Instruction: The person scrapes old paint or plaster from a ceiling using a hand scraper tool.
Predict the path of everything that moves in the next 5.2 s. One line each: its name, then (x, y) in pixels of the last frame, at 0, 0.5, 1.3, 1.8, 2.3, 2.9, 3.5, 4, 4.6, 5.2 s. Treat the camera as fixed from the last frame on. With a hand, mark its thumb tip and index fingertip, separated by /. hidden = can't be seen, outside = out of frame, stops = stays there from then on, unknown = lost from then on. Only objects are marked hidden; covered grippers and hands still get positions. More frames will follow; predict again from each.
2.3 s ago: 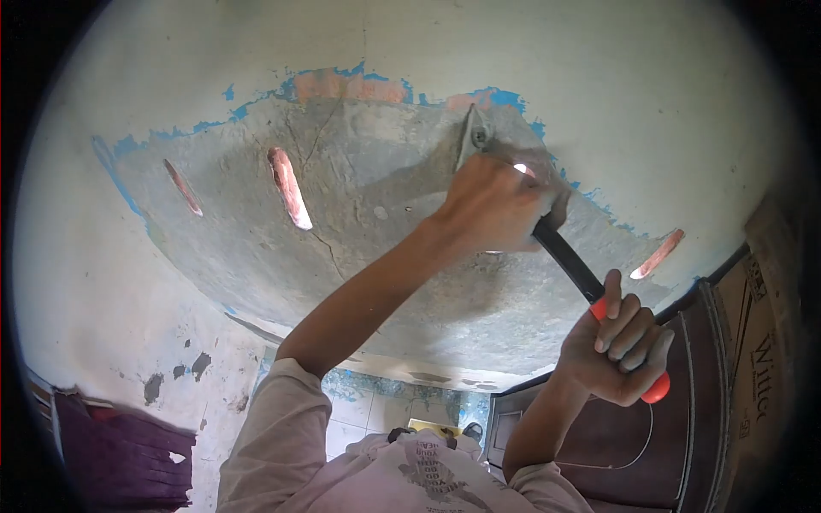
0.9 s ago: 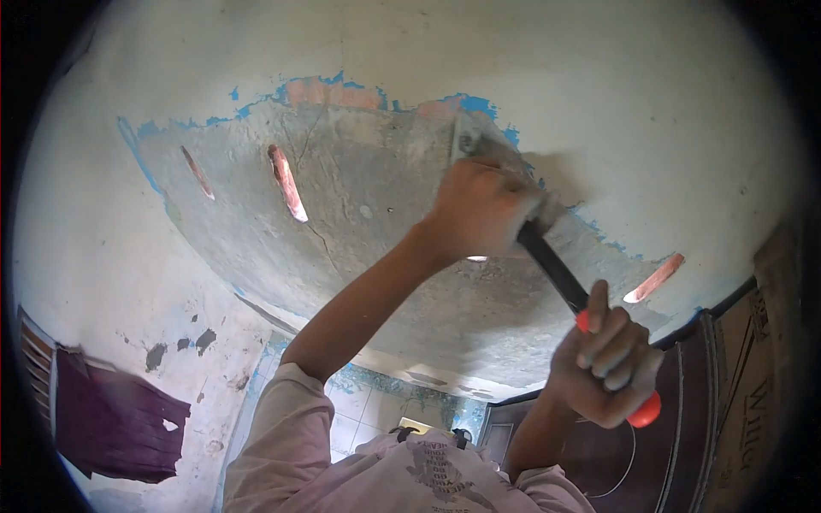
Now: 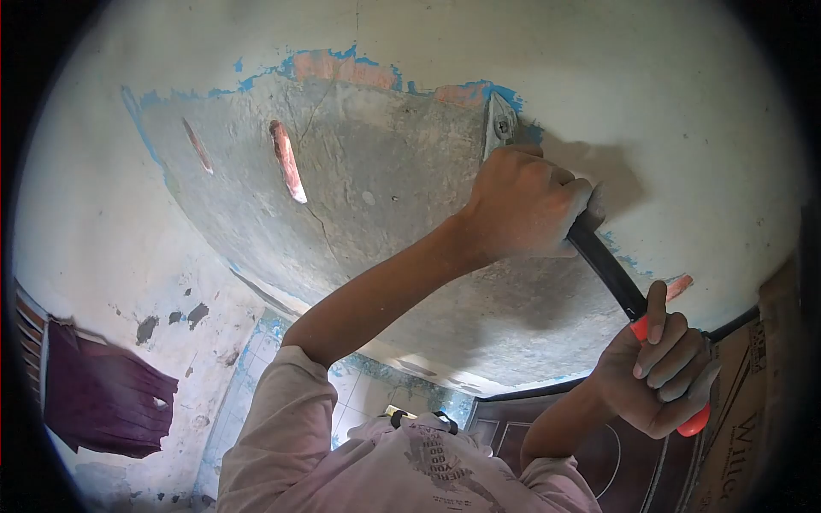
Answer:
long hand scraper with red and black handle: (586, 244) (547, 229) (573, 255) (556, 257) (559, 257) (558, 263) (529, 261) (552, 262) (534, 262) (527, 278)
left hand: (574, 227)/(554, 210) (543, 200)/(519, 196) (572, 222)/(546, 219) (550, 216)/(531, 213) (551, 220)/(535, 215) (552, 231)/(540, 215) (523, 221)/(512, 208) (540, 228)/(528, 214) (517, 239)/(526, 219) (503, 245)/(508, 224)
right hand: (702, 369)/(668, 394) (672, 347)/(645, 373) (679, 410)/(643, 431) (669, 412)/(616, 437) (658, 413)/(615, 433) (657, 409)/(614, 431) (626, 411)/(584, 428) (645, 415)/(603, 431) (614, 427)/(570, 446) (566, 444)/(549, 395)

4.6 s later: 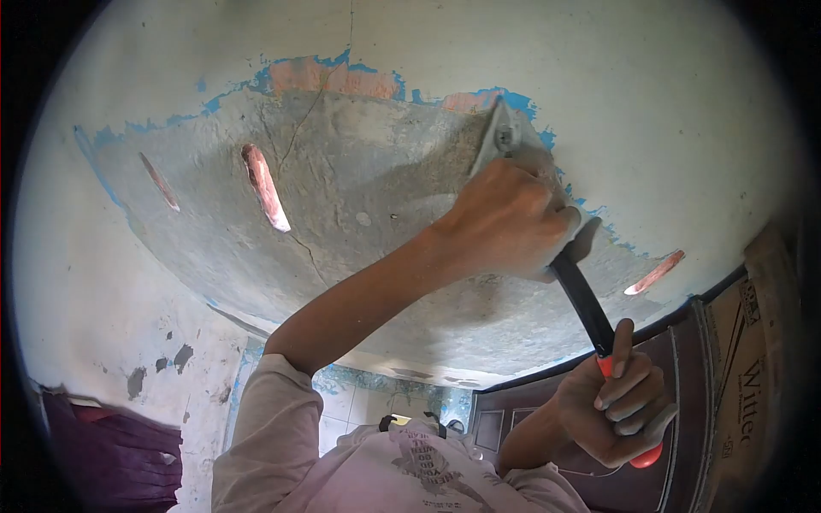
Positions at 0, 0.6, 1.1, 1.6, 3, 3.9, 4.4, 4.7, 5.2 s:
long hand scraper with red and black handle: (566, 271) (557, 286) (538, 271) (546, 274) (546, 261) (568, 268) (576, 274) (578, 275) (586, 266)
left hand: (534, 246)/(544, 226) (519, 252)/(524, 232) (519, 264)/(538, 242) (500, 167)/(537, 208) (454, 155)/(504, 187) (490, 165)/(541, 205) (496, 170)/(542, 210) (495, 165)/(535, 206) (491, 153)/(540, 193)
right hand: (665, 405)/(625, 429) (621, 429)/(595, 390) (562, 368)/(571, 328) (575, 361)/(580, 328) (599, 340)/(596, 295) (630, 356)/(628, 309) (641, 359)/(635, 311) (638, 360)/(631, 313) (653, 353)/(646, 303)

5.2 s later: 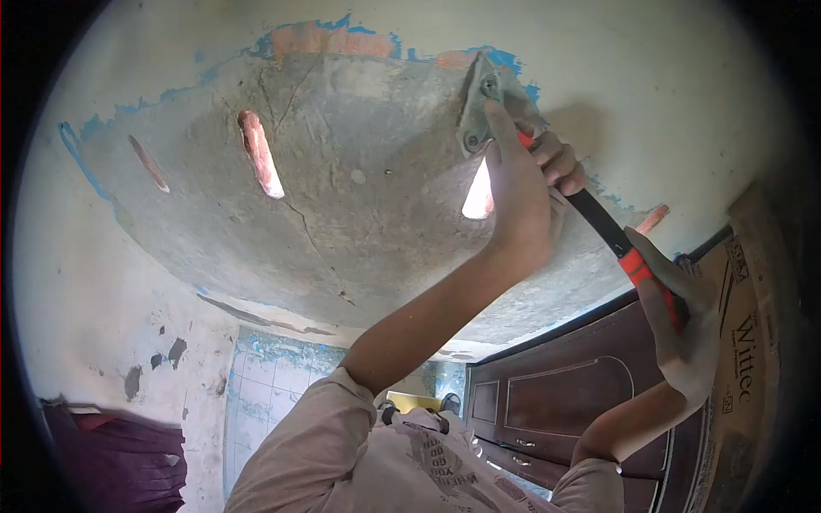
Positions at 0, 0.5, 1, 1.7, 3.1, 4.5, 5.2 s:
long hand scraper with red and black handle: (577, 196) (561, 202) (574, 213) (572, 206) (550, 187) (537, 184) (521, 181)
left hand: (483, 99)/(529, 134) (471, 102)/(512, 138) (481, 109)/(520, 145) (484, 106)/(524, 145) (458, 97)/(498, 127) (432, 96)/(475, 123) (426, 92)/(463, 115)
right hand: (650, 280)/(637, 230) (638, 288)/(626, 236) (635, 298)/(630, 248) (636, 286)/(629, 238) (624, 260)/(610, 215) (615, 259)/(599, 208) (604, 258)/(581, 206)

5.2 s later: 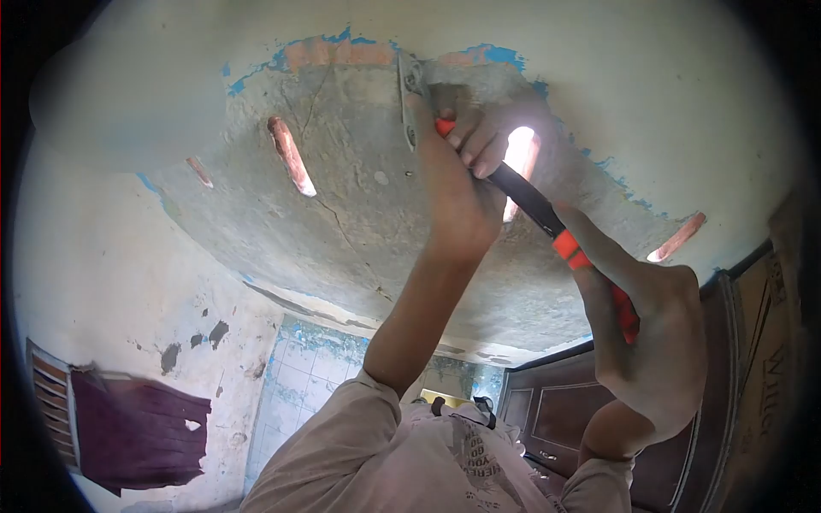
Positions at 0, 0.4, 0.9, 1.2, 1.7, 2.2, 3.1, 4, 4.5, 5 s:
long hand scraper with red and black handle: (511, 182) (536, 191) (540, 198) (550, 203) (544, 201) (551, 200) (557, 197) (509, 183) (530, 192) (464, 175)
left hand: (419, 96)/(458, 117) (429, 99)/(475, 133) (433, 101)/(481, 133) (450, 100)/(496, 136) (445, 96)/(488, 132) (445, 99)/(493, 137) (448, 96)/(497, 125) (409, 94)/(452, 125) (420, 94)/(468, 124) (380, 94)/(413, 118)
right hand: (602, 268)/(574, 208) (633, 287)/(608, 224) (624, 293)/(604, 229) (631, 292)/(614, 230) (628, 301)/(612, 235) (638, 296)/(619, 237) (636, 294)/(619, 230) (608, 277)/(585, 212) (617, 286)/(598, 217) (559, 268)/(534, 200)

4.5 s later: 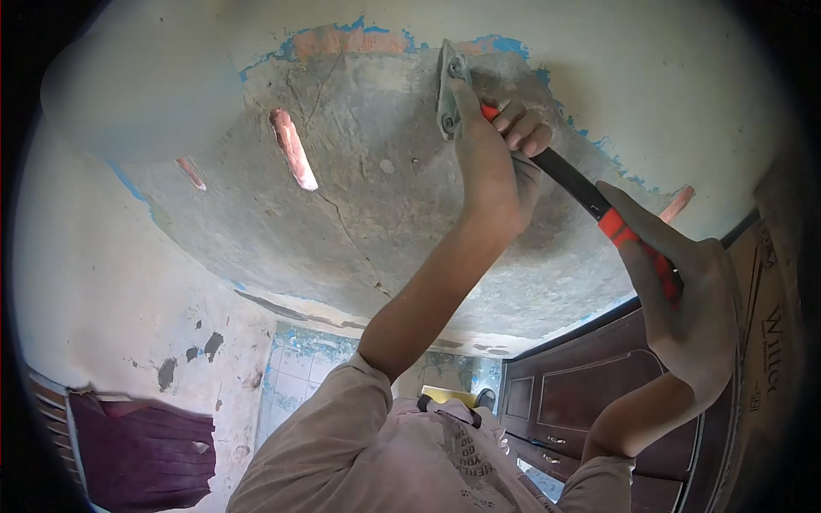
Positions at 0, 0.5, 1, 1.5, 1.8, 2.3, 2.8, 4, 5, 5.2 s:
long hand scraper with red and black handle: (550, 163) (490, 149) (519, 168) (522, 175) (524, 176) (482, 160) (513, 177) (469, 196) (499, 185) (468, 175)
left hand: (439, 78)/(485, 106) (400, 78)/(433, 99) (424, 85)/(471, 110) (425, 84)/(471, 113) (427, 82)/(468, 110) (383, 74)/(433, 96) (425, 85)/(464, 115) (417, 119)/(453, 124) (433, 110)/(466, 120) (401, 100)/(439, 111)
right hand: (634, 240)/(612, 180) (584, 227)/(558, 168) (600, 251)/(578, 192) (598, 260)/(580, 196) (584, 257)/(570, 193) (553, 249)/(538, 188) (580, 260)/(564, 201) (508, 303)/(511, 240) (559, 286)/(541, 225) (538, 277)/(513, 217)

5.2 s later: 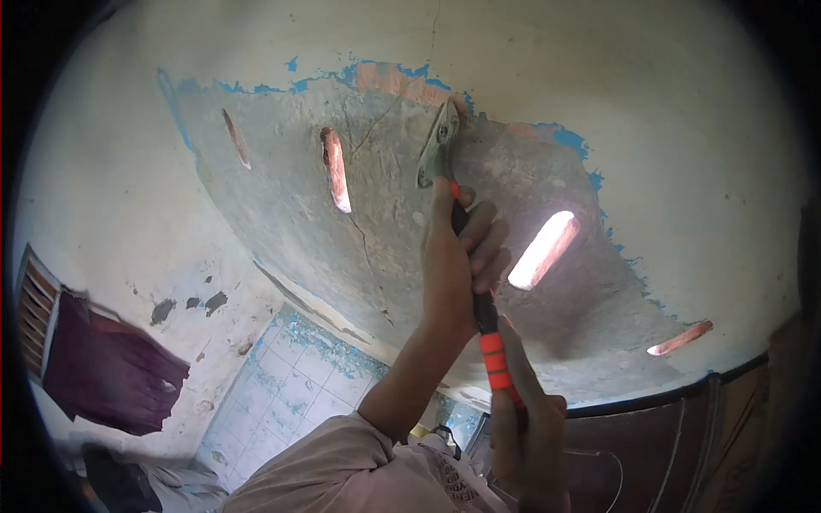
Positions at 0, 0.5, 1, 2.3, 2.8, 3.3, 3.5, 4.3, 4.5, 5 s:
long hand scraper with red and black handle: (478, 276) (484, 296) (469, 291) (492, 293) (494, 286) (491, 287) (465, 264) (499, 289) (488, 281) (490, 283)
left hand: (440, 176)/(474, 197) (458, 197)/(485, 228) (445, 188)/(471, 219) (457, 189)/(485, 223) (455, 184)/(482, 221) (454, 185)/(485, 220) (424, 172)/(456, 198) (459, 183)/(488, 223) (446, 181)/(478, 217) (451, 182)/(483, 216)
right hand: (508, 392)/(508, 328) (491, 409)/(512, 349) (476, 408)/(498, 352) (512, 412)/(526, 347) (517, 403)/(529, 339) (512, 408)/(532, 349) (495, 379)/(507, 323) (520, 407)/(537, 350) (515, 395)/(531, 338) (514, 405)/(534, 347)

